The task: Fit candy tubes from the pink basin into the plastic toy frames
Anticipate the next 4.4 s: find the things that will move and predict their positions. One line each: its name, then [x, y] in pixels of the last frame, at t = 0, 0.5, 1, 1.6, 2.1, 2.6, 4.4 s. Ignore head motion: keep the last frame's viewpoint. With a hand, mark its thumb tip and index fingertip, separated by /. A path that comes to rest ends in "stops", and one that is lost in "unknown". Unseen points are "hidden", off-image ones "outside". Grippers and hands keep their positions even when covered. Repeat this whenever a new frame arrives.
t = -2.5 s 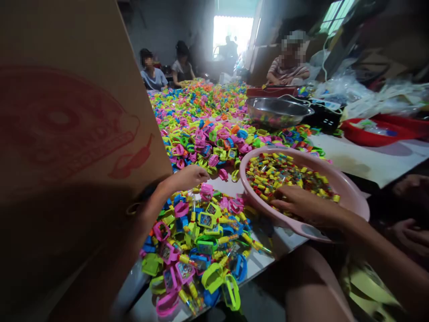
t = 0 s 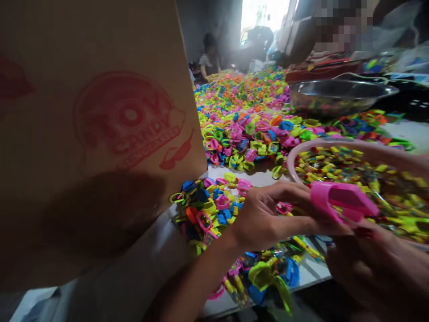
pink plastic toy frame: [342, 202] [325, 203] hidden hidden hidden hidden hidden
left hand: [359, 243]/[321, 216] [339, 233]/[327, 221] [126, 155]/[138, 161] [141, 155]/[153, 165] [248, 175]/[243, 182] [289, 156]/[280, 158] [399, 249]/outside

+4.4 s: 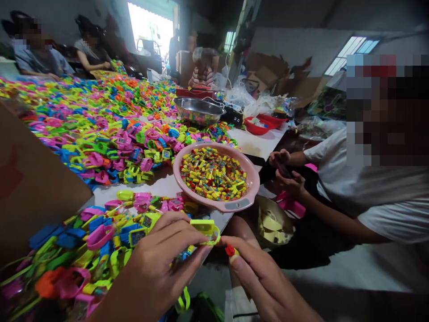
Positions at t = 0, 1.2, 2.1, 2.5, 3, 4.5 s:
yellow-green plastic toy frame: [204, 233] [116, 257] hidden hidden hidden hidden
yellow candy tube with red tip: [232, 253] [134, 269] hidden hidden hidden hidden
right hand: [230, 260]/[211, 242] [97, 301]/[123, 283] unknown

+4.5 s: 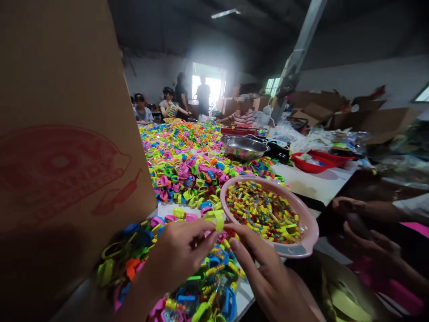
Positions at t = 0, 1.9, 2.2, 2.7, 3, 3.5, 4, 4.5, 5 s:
pink plastic toy frame: hidden [209, 210] [209, 210] [214, 208] [220, 201] [236, 215] [227, 242] [229, 262] [225, 267]
left hand: [219, 230]/[216, 240] [131, 240]/[111, 255] [184, 209]/[182, 215] [215, 208]/[208, 208] [221, 207]/[213, 207] [233, 226]/[236, 236] [218, 239]/[225, 235] [223, 267]/[228, 260] [222, 274]/[229, 264]
right hand: [231, 241]/[221, 226] [259, 229]/[258, 229] [251, 224]/[258, 230] [272, 232]/[261, 230] [267, 213]/[266, 220] [236, 233]/[234, 226] [239, 248]/[238, 256] [242, 265]/[241, 286] [230, 267]/[241, 293]

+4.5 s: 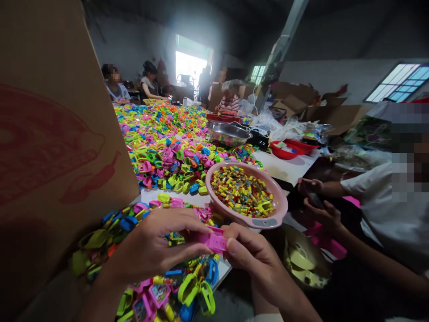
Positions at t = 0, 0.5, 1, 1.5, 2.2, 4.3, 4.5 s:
pink plastic toy frame: [213, 240] [209, 244] [218, 237] [222, 228] [220, 221] hidden hidden
yellow candy tube with red tip: hidden hidden hidden [248, 240] [239, 232] hidden hidden
left hand: [208, 245]/[212, 237] [206, 251]/[213, 241] [220, 247]/[216, 257] [225, 241]/[223, 244] [224, 232]/[227, 237] [166, 197]/[163, 203] [205, 189]/[199, 191]
right hand: [225, 240]/[223, 259] [214, 243]/[224, 265] [218, 245]/[225, 254] [246, 232]/[261, 254] [241, 234]/[232, 230] unknown

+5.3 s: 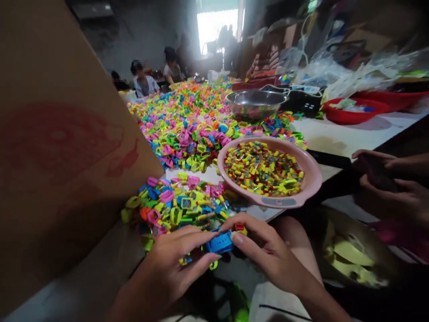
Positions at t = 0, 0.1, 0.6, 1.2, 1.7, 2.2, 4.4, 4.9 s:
blue plastic toy frame: [221, 242] [213, 271] [212, 300] [221, 309] [223, 303] [219, 280] hidden hidden
yellow candy tube with red tip: [240, 229] [243, 253] [237, 286] [241, 299] [237, 293] [241, 296] hidden hidden
left hand: [214, 256]/[222, 243] [215, 276]/[218, 262] [224, 314]/[223, 302] outside outside [220, 298]/[225, 300] unknown
right hand: [233, 236]/[225, 235] [228, 258]/[226, 264] [220, 295]/[237, 314] [224, 313]/outside [225, 305]/[238, 315] [237, 303]/[229, 308] unknown

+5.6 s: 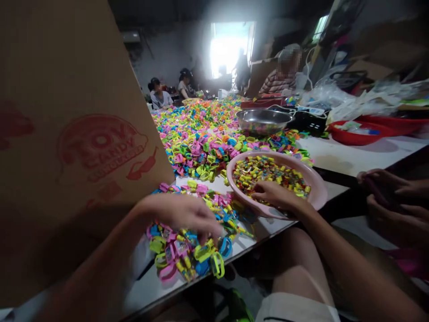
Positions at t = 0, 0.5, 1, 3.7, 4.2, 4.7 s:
left hand: [217, 233]/[210, 239] [238, 168]/[234, 171] [217, 187]/[216, 184] [167, 193]/[166, 196] [214, 173]/[208, 175] [225, 175]/[223, 177]

